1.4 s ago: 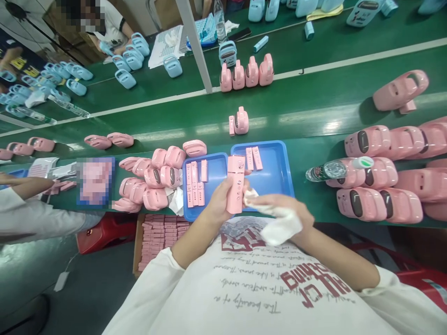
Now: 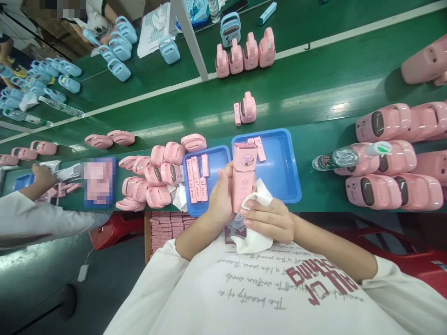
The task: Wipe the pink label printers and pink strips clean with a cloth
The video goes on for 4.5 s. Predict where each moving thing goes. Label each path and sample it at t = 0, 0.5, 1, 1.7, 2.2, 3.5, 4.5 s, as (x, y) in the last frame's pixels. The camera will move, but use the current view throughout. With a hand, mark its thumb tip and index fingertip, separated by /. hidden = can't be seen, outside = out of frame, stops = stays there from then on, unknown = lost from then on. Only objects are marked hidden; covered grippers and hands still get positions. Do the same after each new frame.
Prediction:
white cloth: (254, 223) (261, 213) (265, 179) (280, 162) (277, 163) outside (406, 245)
pink strip with buttons: (244, 177) (249, 172) (252, 160) (269, 149) stops
pink strip with buttons: (205, 165) (205, 165) (205, 165) (203, 161) (217, 159) hidden hidden
left hand: (221, 163)/(250, 165) (233, 156)/(260, 167) (246, 155)/(262, 160) (213, 161)/(208, 160) (228, 171)/(224, 156) (325, 189)/(318, 182) unknown
right hand: (250, 227)/(239, 234) (257, 217)/(249, 210) (260, 186)/(263, 176) (273, 156)/(274, 160) (276, 155)/(275, 158) outside (429, 245)/(401, 232)

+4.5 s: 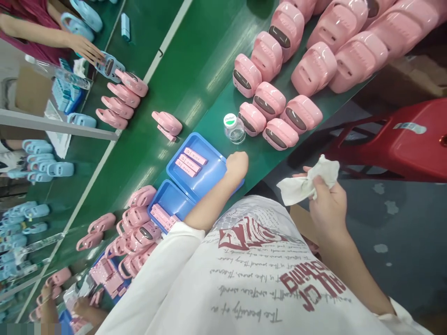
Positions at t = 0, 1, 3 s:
white cloth: (309, 182) (265, 170) (139, 256)
right hand: (316, 175)/(304, 170) (265, 162)/(260, 156) (152, 255)/(126, 260)

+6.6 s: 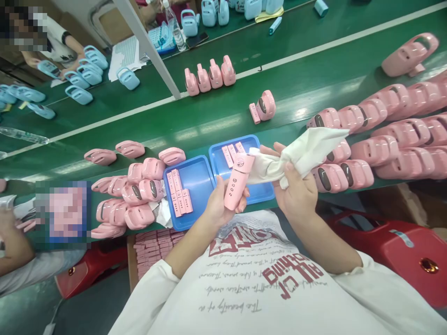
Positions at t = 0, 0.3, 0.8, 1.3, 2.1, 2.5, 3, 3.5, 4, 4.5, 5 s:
white cloth: (297, 156) (291, 155) (262, 139) (245, 139) (274, 196) (262, 176) (263, 185) (255, 178) (250, 180) (320, 204) (328, 212)
pink strip with buttons: (237, 181) (237, 186) (246, 191) (252, 192) (223, 155) (222, 158) stops
pink strip with buttons: (187, 201) (187, 201) (187, 201) (187, 201) (187, 201) (187, 201) (187, 201) (188, 198) (211, 188) hidden hidden
left hand: (223, 171)/(246, 183) (226, 177)/(251, 188) (243, 180)/(270, 193) (248, 175)/(274, 193) (194, 156)/(233, 152) (227, 165)/(226, 158) (225, 163)/(223, 159) (194, 205)/(189, 202) (214, 195)/(210, 186) (292, 190)/(290, 186) (293, 184)/(290, 184)
right hand: (287, 161)/(275, 144) (262, 167)/(248, 151) (265, 140)/(240, 142) (253, 139)/(238, 160) (265, 175)/(248, 177) (276, 160)/(264, 161) (258, 184)/(260, 180) (258, 176)/(257, 179) (254, 177)/(252, 180) (332, 205)/(322, 203) (343, 215)/(328, 212)

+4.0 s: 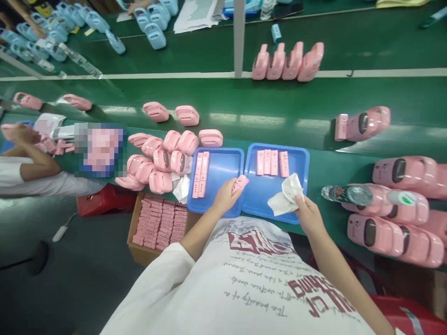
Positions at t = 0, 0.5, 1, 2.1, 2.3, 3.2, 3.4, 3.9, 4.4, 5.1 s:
white cloth: (286, 195) (355, 254) (359, 265) (369, 199) (355, 189) (339, 167) (329, 179) (343, 171) (334, 235) hidden
pink strip with buttons: (240, 184) hidden hidden (349, 223) (321, 217) (331, 233) (336, 237) (316, 215) (309, 179) (326, 185)
left hand: (239, 193)/(238, 181) (326, 223)/(324, 218) (327, 217)/(322, 214) (307, 228)/(324, 213) (298, 229)/(301, 202) (300, 214)/(306, 223) (308, 217)/(310, 230) (284, 191)/(305, 187) (276, 171)/(292, 166) (298, 192)/(297, 164)
right hand: (295, 195)/(287, 195) (375, 263)/(356, 252) (381, 278)/(356, 263) (371, 222)/(347, 201) (347, 211)/(330, 201) (377, 182)/(328, 176) (368, 189)/(322, 188) (328, 200)/(312, 177) (345, 228)/(323, 222) (307, 196)/(308, 184)

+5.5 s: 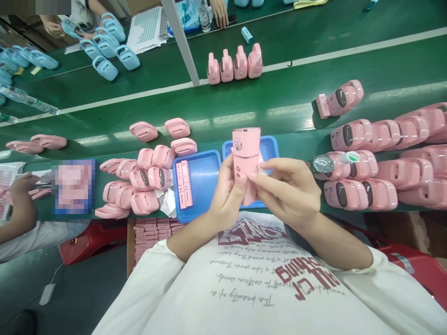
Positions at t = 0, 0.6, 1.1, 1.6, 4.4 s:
pink strip with buttons: (246, 166) (246, 162) (245, 162) (239, 164) (233, 169)
left hand: (245, 179)/(244, 154) (255, 185)/(242, 152) (256, 187)/(243, 157) (241, 179)/(235, 155) (222, 191)/(224, 179)
right hand: (260, 181)/(247, 175) (262, 164)/(257, 165) (261, 164)/(259, 167) (266, 167)/(268, 173) unknown

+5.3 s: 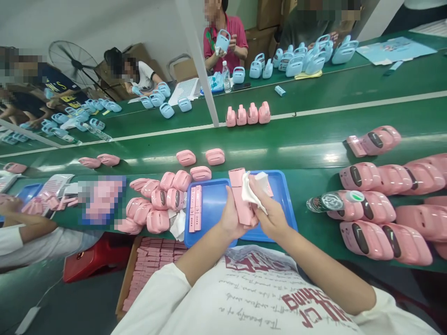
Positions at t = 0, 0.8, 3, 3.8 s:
white cloth: (254, 191) (278, 187) (287, 146) (233, 203)
pink strip with buttons: (241, 195) (259, 196) (266, 148) (266, 148)
pink label printer with dark face: (360, 177) (360, 177) (279, 146) (266, 141)
pink label printer: (215, 156) (215, 156) (216, 159) (232, 180)
left hand: (227, 183)/(257, 200) (255, 183)/(260, 193) (209, 163)/(209, 158) (225, 175)/(223, 168)
right hand: (255, 202)/(251, 178) (277, 178)/(272, 176) (283, 145)/(287, 145) (254, 177)/(241, 172)

